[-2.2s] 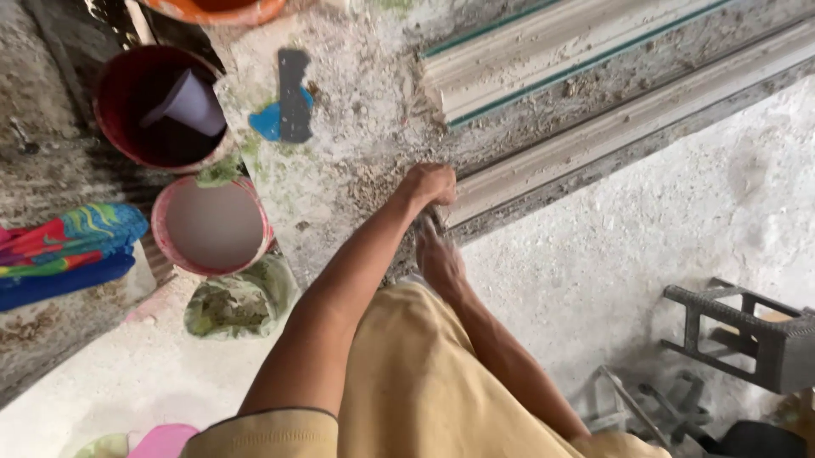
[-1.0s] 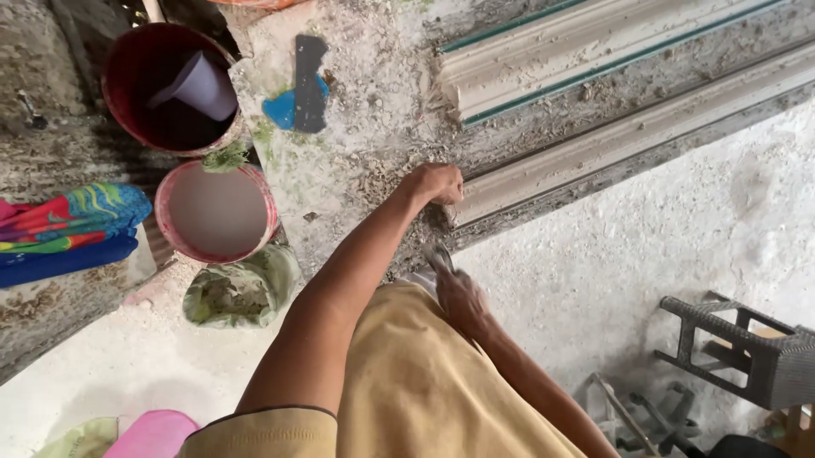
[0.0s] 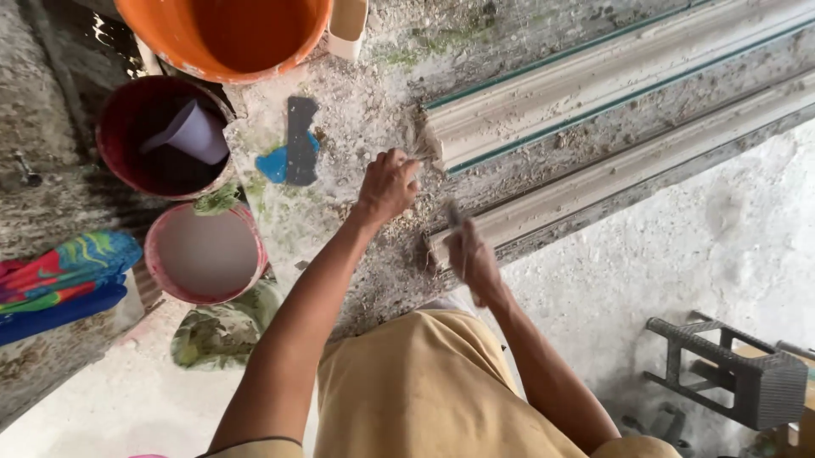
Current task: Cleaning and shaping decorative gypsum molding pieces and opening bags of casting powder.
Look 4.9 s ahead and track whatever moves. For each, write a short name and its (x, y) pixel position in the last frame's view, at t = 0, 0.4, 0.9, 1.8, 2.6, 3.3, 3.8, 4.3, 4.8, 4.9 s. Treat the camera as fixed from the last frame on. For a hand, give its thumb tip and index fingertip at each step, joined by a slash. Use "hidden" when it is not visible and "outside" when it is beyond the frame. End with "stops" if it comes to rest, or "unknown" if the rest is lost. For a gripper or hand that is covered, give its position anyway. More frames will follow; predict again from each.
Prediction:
metal putty knife with worn handle: (458, 229) (446, 192) (446, 181) (447, 172) (444, 165) (457, 173) (463, 175) (447, 167) (457, 190) (436, 209)
left hand: (413, 185)/(415, 170) (428, 158)/(423, 155) (440, 130)/(455, 128) (460, 149)/(451, 140) (413, 150)/(413, 154) (440, 176)/(444, 186) (441, 183)/(445, 190) (441, 185)/(445, 188) (438, 150)/(438, 155) (446, 129)/(444, 134)
right hand: (447, 233)/(462, 236) (439, 203)/(442, 209) (442, 198)/(446, 194) (436, 190)/(443, 190) (436, 178)/(446, 181) (438, 178)/(447, 177) (442, 165)/(451, 167) (426, 146)/(431, 155) (450, 184)/(447, 198) (440, 226)/(429, 209)

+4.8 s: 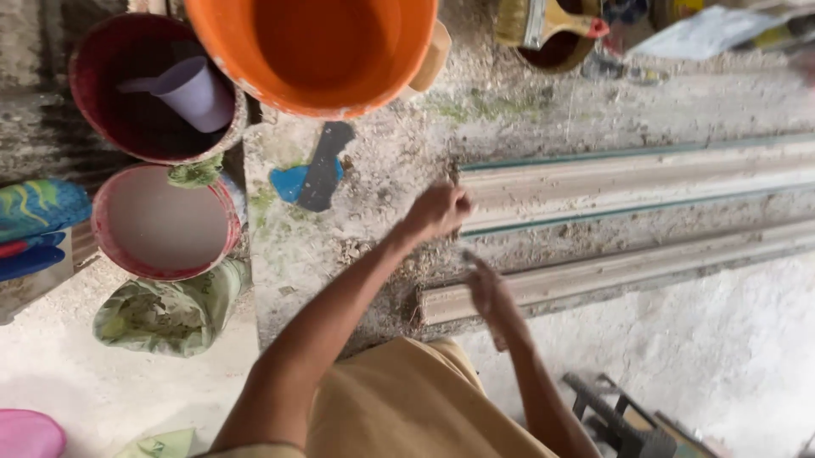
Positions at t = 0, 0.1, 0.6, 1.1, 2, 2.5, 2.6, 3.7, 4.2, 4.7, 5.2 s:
metal putty knife with worn handle: (478, 270) (443, 270) (445, 213) (436, 218) (409, 239) (404, 259) (384, 223) (501, 274) (516, 283) (349, 327) (299, 326)
left hand: (461, 212)/(459, 215) (475, 194)/(470, 196) (473, 164)/(463, 174) (460, 154)/(453, 156) (438, 161)/(438, 157) (418, 184)/(423, 173) (419, 173)/(425, 151) (419, 266)/(425, 249) (383, 282)/(390, 256) (265, 296)/(259, 290) (238, 339)/(255, 329)
right hand: (472, 262)/(466, 274) (444, 290)/(436, 267) (435, 230)/(435, 207) (426, 228)/(429, 198) (399, 247)/(399, 224) (392, 269)/(390, 242) (389, 232)/(382, 214) (494, 284)/(487, 280) (509, 287)/(497, 282) (364, 336)/(358, 329) (328, 336)/(339, 336)

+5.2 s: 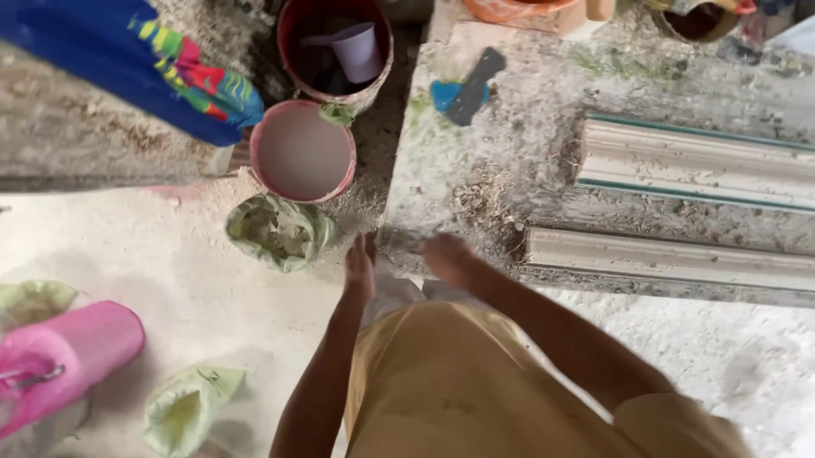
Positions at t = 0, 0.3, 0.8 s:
metal putty knife with worn handle: (407, 243) (390, 220) (411, 219)
left hand: (360, 234)/(368, 238) (353, 231)/(374, 226) (365, 230)/(383, 225)
right hand: (431, 258)/(440, 262) (398, 232)/(401, 215) (420, 231)/(421, 225)

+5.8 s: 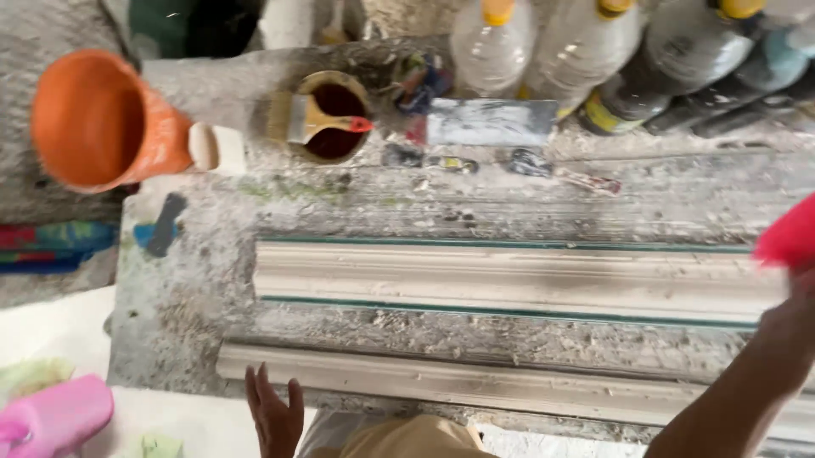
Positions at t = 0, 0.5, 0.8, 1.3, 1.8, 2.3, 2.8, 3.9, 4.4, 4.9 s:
red plastic hand brush: hidden (347, 283) (220, 224) (177, 281) (224, 300) (198, 325) (135, 338) (146, 351) (77, 375) (181, 341)
left hand: (294, 383)/(263, 365) (219, 341)/(196, 322) (171, 319)/(154, 303) (151, 331)/(143, 312) (156, 341)/(141, 320) (159, 357)/(152, 328) (131, 355)/(124, 330) (76, 331)/(110, 315) (128, 347)/(132, 342) (119, 367)/(130, 370)

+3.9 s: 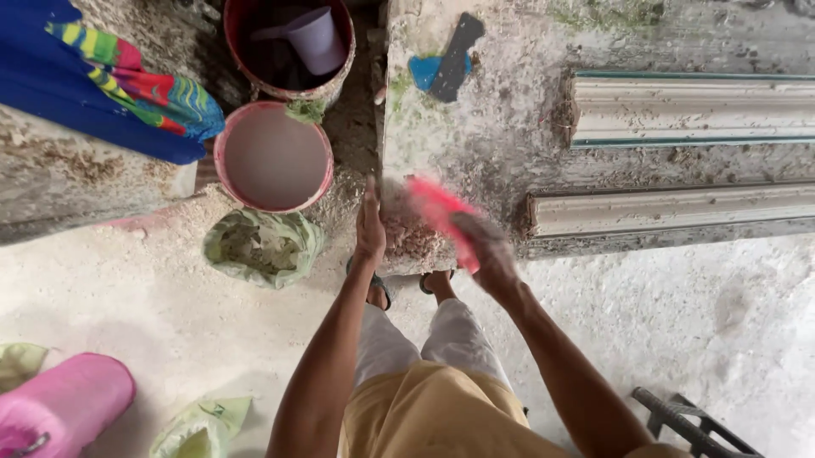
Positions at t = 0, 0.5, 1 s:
red plastic hand brush: (442, 216) (381, 249) (444, 211)
left hand: (373, 192)/(380, 179) (372, 229)/(376, 222) (301, 275)/(303, 281)
right hand: (456, 246)/(450, 224) (374, 277)/(376, 270) (446, 241)/(449, 239)

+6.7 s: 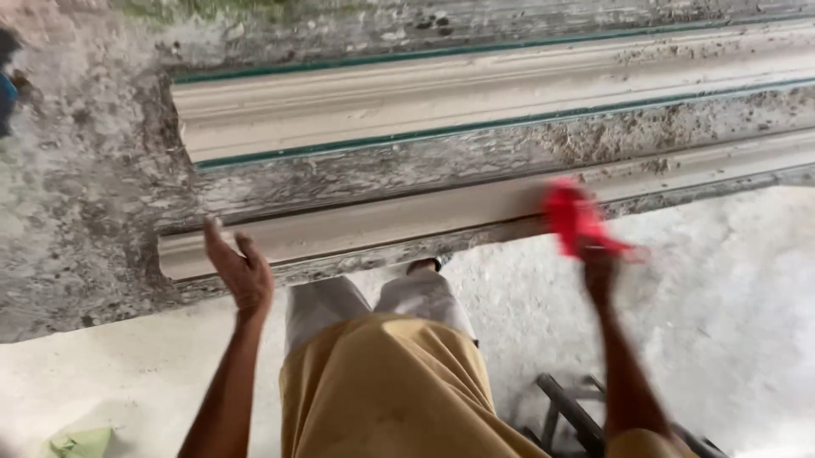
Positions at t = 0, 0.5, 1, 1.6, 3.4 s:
red plastic hand brush: (577, 220) (536, 217) (446, 133) (572, 70) outside
left hand: (242, 228)/(214, 214) (435, 200)/(391, 183) (438, 192)/(396, 177) (456, 201)/(414, 180) (520, 168)/(479, 175)
right hand: (588, 244)/(588, 242) (556, 246)/(552, 243) (496, 147)/(500, 136) (611, 98)/(603, 100) outside

